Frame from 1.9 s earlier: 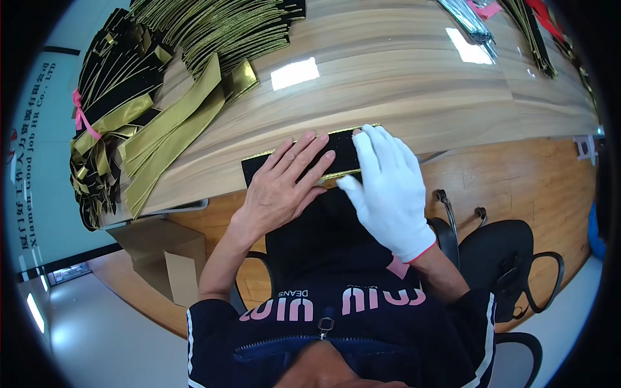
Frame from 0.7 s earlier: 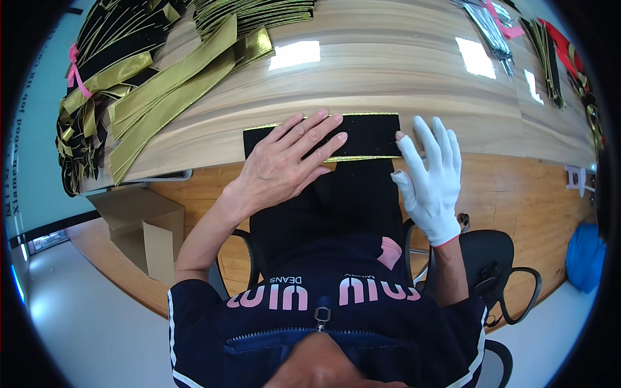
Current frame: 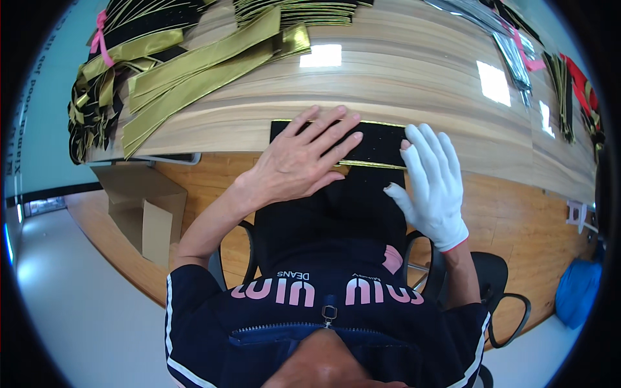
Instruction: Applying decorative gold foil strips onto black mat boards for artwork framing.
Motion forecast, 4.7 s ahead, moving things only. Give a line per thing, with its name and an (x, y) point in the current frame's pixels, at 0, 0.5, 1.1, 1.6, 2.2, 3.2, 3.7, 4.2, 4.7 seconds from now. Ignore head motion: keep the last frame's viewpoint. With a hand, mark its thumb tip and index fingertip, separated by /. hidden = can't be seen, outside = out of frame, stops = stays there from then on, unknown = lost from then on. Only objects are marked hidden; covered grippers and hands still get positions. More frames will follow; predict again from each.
black and gold foil strip: (342, 144) (335, 141) (313, 109) outside hidden hidden hidden hidden hidden
black and gold foil strip: (202, 56) (202, 56) (202, 56) (202, 56) (196, 57) (330, 120) (337, 115) (329, 120) (337, 123)
left hand: (337, 176)/(362, 134) (322, 171)/(344, 132) (281, 126)/(291, 88) (255, 131)/(251, 107) (262, 123)/(263, 110) (319, 165)/(316, 140) (318, 165)/(319, 139) (257, 166)/(257, 157) (268, 146)/(276, 152)
right hand: (392, 187)/(404, 140) (393, 163)/(393, 128) (419, 116)/(389, 86) unknown

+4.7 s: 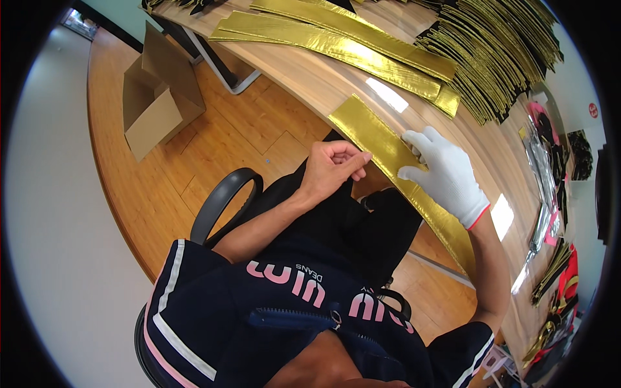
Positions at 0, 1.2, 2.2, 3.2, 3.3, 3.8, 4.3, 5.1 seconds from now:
black and gold foil strip: (413, 177) (426, 185) (426, 199) (433, 214) (432, 218) (433, 222) (437, 218) (436, 215)
left hand: (367, 154)/(365, 162) (378, 162)/(357, 166) (373, 160)/(362, 158) (365, 168)/(381, 161) (361, 167)/(380, 162) (359, 168)/(383, 160) (350, 175)/(378, 165) (346, 168)/(368, 156)
right hand: (407, 173)/(407, 140) (404, 142)/(407, 142) (404, 143)/(408, 135) (407, 144)/(408, 141) (409, 143)/(409, 139) (403, 149)/(412, 155) (401, 145)/(413, 149) (400, 147)/(416, 147)

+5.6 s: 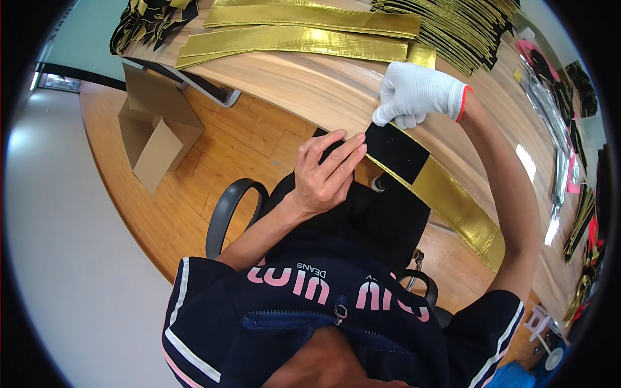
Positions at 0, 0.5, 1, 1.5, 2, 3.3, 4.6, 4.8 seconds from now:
black and gold foil strip: (439, 186) (439, 189) (443, 194) (446, 192) (443, 187) (448, 193) (451, 194) (456, 198)
left hand: (346, 162)/(363, 146) (345, 160)/(359, 146) (379, 170)/(397, 148) (376, 165)/(393, 153) (385, 181)/(405, 163) (396, 180)/(423, 150) (391, 189)/(440, 173) (391, 193)/(442, 190)
right hand: (377, 121)/(396, 119) (374, 119)/(391, 116) (404, 115)/(416, 118) (426, 213)/(427, 181) (432, 206)/(429, 178) (417, 207)/(422, 178) (491, 236)/(478, 237) (499, 236)/(487, 237)

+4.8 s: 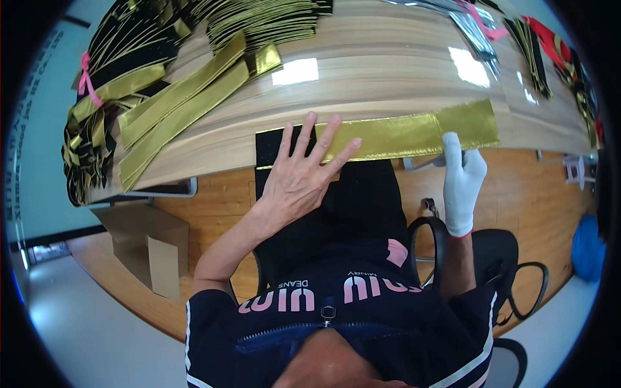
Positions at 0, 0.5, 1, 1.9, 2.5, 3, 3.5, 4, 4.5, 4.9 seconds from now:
black and gold foil strip: (380, 138) (384, 134) (381, 138) (384, 139) (386, 130) (394, 125) (393, 127) (394, 131) (376, 140) (330, 141)
left hand: (328, 176)/(360, 142) (341, 186)/(357, 140) (366, 181)/(368, 141) (364, 174)/(377, 138) (372, 164)/(374, 132) (384, 160)/(379, 130) (381, 158)/(379, 130) (377, 164)/(378, 135) (357, 173)/(382, 143) (350, 190)/(359, 152)
right hand: (448, 135)/(441, 146) (446, 133)/(435, 132) (465, 148)/(449, 148) (472, 157)/(456, 157) (477, 137)/(466, 127) (474, 129)/(461, 122) (471, 132)/(460, 123) (468, 141)/(468, 133) (453, 132)/(445, 119) (324, 166)/(355, 112)

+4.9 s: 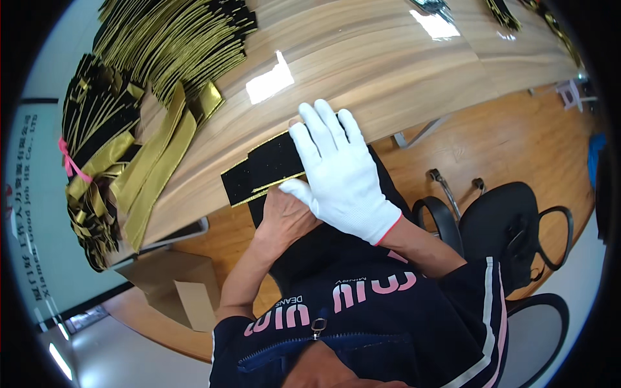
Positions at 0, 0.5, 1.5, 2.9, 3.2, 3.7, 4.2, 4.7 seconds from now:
left hand: (329, 196)/(325, 157) (314, 206)/(308, 176) (291, 215)/(296, 204) (290, 186)/(298, 153) (279, 182)/(297, 152) stops
right hand: (287, 186)/(298, 123) (277, 188)/(296, 131) (289, 181)/(301, 130) (330, 161)/(319, 126) (386, 149)/(368, 120) (358, 155)/(349, 141) (371, 154)/(351, 130) (376, 146)/(351, 114)

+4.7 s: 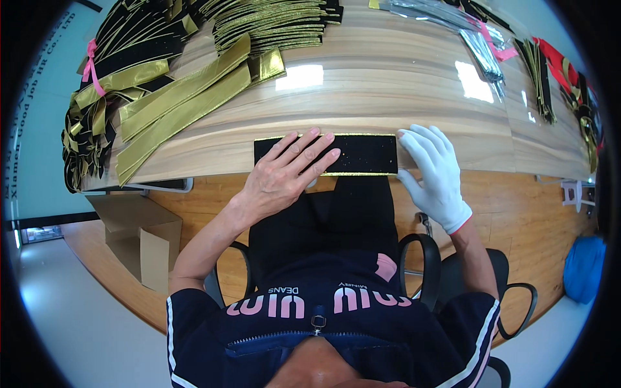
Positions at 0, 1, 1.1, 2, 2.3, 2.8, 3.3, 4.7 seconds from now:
black and gold foil strip: (327, 155) outside outside outside outside outside hidden hidden
black and gold foil strip: (184, 87) (184, 87) (184, 87) (181, 92) (182, 94) (245, 133) (296, 147) (312, 136)
left hand: (302, 169)/(335, 150) (234, 161)/(236, 142) (233, 161)/(235, 144) (226, 132)/(219, 116) (232, 131)/(224, 114) (221, 152)/(212, 147) (254, 152)/(247, 134) (226, 166)/(209, 160)
right hand: (403, 172)/(397, 137) outside outside (263, 54)/(267, 48) (270, 58)/(269, 55) (411, 91)/(404, 91) (467, 142)/(455, 139) (267, 142)/(247, 119)

